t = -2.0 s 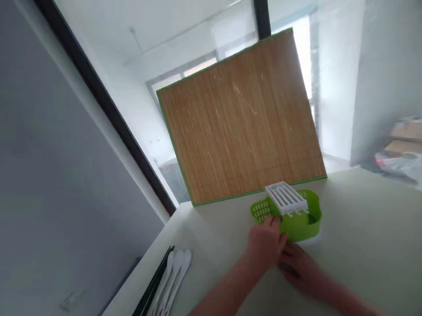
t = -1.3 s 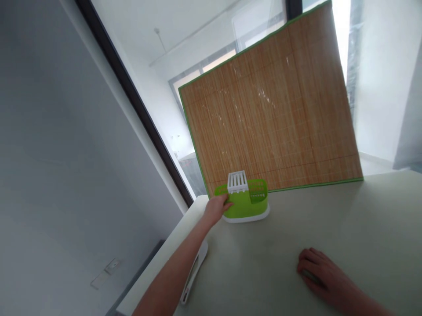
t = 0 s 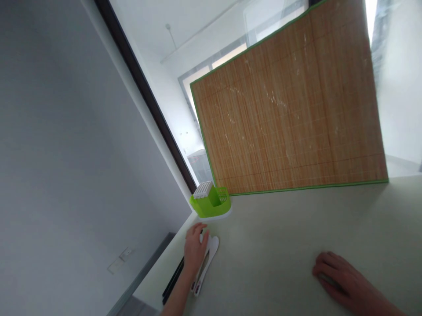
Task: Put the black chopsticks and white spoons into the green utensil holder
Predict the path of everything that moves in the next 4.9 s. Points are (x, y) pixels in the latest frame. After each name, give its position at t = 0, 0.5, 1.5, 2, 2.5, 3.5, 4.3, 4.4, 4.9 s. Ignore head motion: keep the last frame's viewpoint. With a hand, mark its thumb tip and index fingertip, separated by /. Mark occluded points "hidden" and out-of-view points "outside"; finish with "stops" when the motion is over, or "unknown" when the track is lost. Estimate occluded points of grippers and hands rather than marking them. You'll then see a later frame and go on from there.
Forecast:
bunch of white spoons: (207, 262) (207, 262) (207, 262) (205, 255) (208, 255) (335, 252) (346, 268) (353, 277) (354, 286)
pair of black chopsticks: (175, 276) (175, 276) (175, 276) (175, 276) (175, 276) (175, 276) (175, 276) (175, 276) (191, 253)
pair of black chopsticks: (176, 278) (176, 278) (176, 278) (176, 278) (176, 278) (176, 278) (176, 278) (176, 278) (193, 254)
pair of black chopsticks: (177, 280) (177, 280) (177, 280) (177, 280) (177, 280) (177, 280) (177, 280) (177, 280) (194, 255)
left hand: (206, 231)/(206, 227) (325, 304)/(323, 283) (210, 264)/(203, 250) (202, 271)/(201, 258) (199, 271)/(203, 256) (333, 278)/(330, 260) outside/(362, 279) (358, 307)/(336, 272) (193, 263)/(182, 255)
right hand: (322, 279)/(316, 279) (322, 282)/(315, 277) (322, 280)/(316, 278) (322, 280)/(316, 277) (322, 278)/(316, 277) (342, 250)/(334, 242) (353, 249)/(346, 247) (349, 250)/(342, 244) (339, 258)/(330, 247)

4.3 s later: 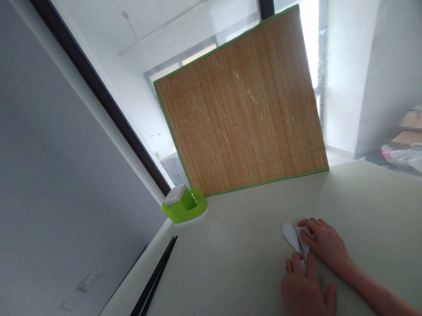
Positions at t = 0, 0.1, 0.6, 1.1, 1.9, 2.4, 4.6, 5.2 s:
bunch of white spoons: (298, 246) (303, 252) (304, 259) (304, 259) (304, 259) (304, 259) (311, 255) (309, 251)
pair of black chopsticks: (153, 276) (153, 276) (161, 265) (164, 268) (216, 248) (277, 249) (291, 249) (293, 257)
pair of black chopsticks: (155, 277) (155, 277) (162, 266) (165, 269) (217, 249) (278, 250) (293, 249) (294, 257)
pair of black chopsticks: (157, 279) (157, 279) (163, 267) (166, 269) (218, 248) (279, 250) (294, 249) (296, 258)
left hand: (334, 287)/(310, 252) (306, 276)/(292, 251) (164, 276)/(152, 269) (161, 283)/(157, 288) (206, 270)/(209, 257) (266, 269)/(270, 254) (309, 291)/(305, 266) (181, 200)/(168, 195)
right hand: (304, 229)/(300, 228) (301, 231)/(297, 227) (295, 239)/(288, 230) (295, 238)/(289, 230) (294, 237)/(288, 230) (286, 253)/(275, 240) (290, 254)/(293, 259) (290, 254)/(294, 260)

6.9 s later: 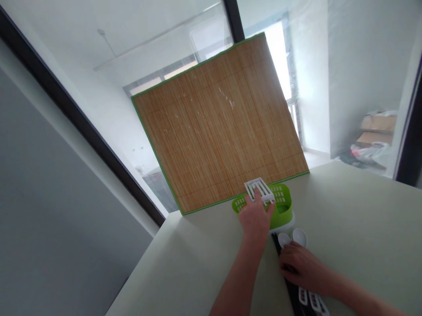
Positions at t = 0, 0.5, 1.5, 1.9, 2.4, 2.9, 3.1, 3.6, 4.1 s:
bunch of white spoons: (301, 264) (301, 264) (299, 260) (293, 257) (287, 252) stops
pair of black chopsticks: (286, 273) (286, 273) (281, 269) (272, 265) (274, 262) (269, 260) (268, 260) (262, 238) (249, 238)
left hand: (271, 203)/(255, 187) (277, 257)/(278, 260) (289, 291)/(286, 283) (271, 279)/(270, 269) (264, 270)/(271, 268) (260, 265)/(265, 267) (260, 268)/(266, 269) (262, 246)/(264, 245) (251, 238)/(251, 231)
right hand: (284, 269)/(286, 275) (284, 268)/(284, 274) (290, 261)/(284, 264) (289, 261)/(285, 264) (287, 259)/(284, 263) (288, 259)/(283, 263) (287, 259)/(283, 263) (281, 265)/(276, 258) (275, 287)/(269, 280)

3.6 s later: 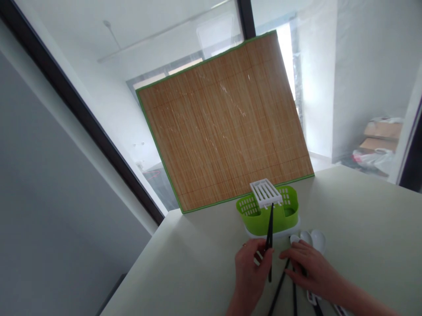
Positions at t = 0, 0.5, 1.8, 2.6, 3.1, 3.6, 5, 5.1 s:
pair of black chopsticks: (270, 241) (255, 240) (275, 255) (239, 193) (252, 196) stops
pair of black chopsticks: (278, 289) (278, 289) hidden hidden hidden hidden (277, 275) (285, 280)
left hand: (268, 250)/(271, 249) (257, 241)/(256, 233) (276, 256)/(280, 253) (238, 187)/(236, 186) (252, 194)/(250, 197) (252, 198)/(251, 202) (272, 292)/(273, 284) (288, 300)/(280, 290)
right hand: (288, 270)/(282, 262) (280, 293)/(274, 286) (280, 276)/(278, 278) (286, 269)/(281, 272) (286, 269)/(285, 276) (285, 270)/(285, 277) (287, 265)/(287, 272) (287, 264)/(288, 271)

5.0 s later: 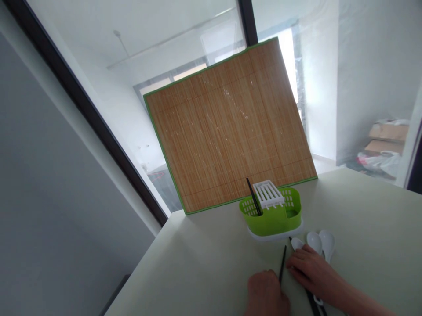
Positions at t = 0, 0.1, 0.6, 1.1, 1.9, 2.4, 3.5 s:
pair of black chopsticks: (280, 276) (289, 281) (297, 288) (281, 287) (254, 266) (281, 253) (243, 210)
left hand: (276, 293)/(276, 286) (292, 301)/(284, 291) (320, 315)/(293, 290) (286, 305)/(275, 293) (252, 261)/(257, 255) (287, 256)/(283, 254) (242, 205)/(239, 202)
right hand: (291, 267)/(291, 274) (291, 265)/(291, 272) (291, 266)/(292, 274) (292, 267)/(289, 273) (287, 287)/(276, 271) (282, 273)/(280, 276) (288, 277)/(284, 279)

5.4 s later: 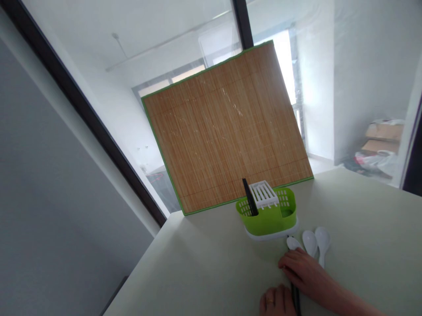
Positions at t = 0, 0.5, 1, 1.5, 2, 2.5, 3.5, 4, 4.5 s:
pair of black chopsticks: (295, 290) (259, 273) (280, 268) (286, 256) (279, 260) (286, 266) (230, 204) (240, 195) (248, 197)
right hand: (286, 268)/(282, 273) (284, 272)/(283, 278) (284, 282)/(273, 270) (282, 275)/(273, 267) (280, 275)/(290, 285) unknown

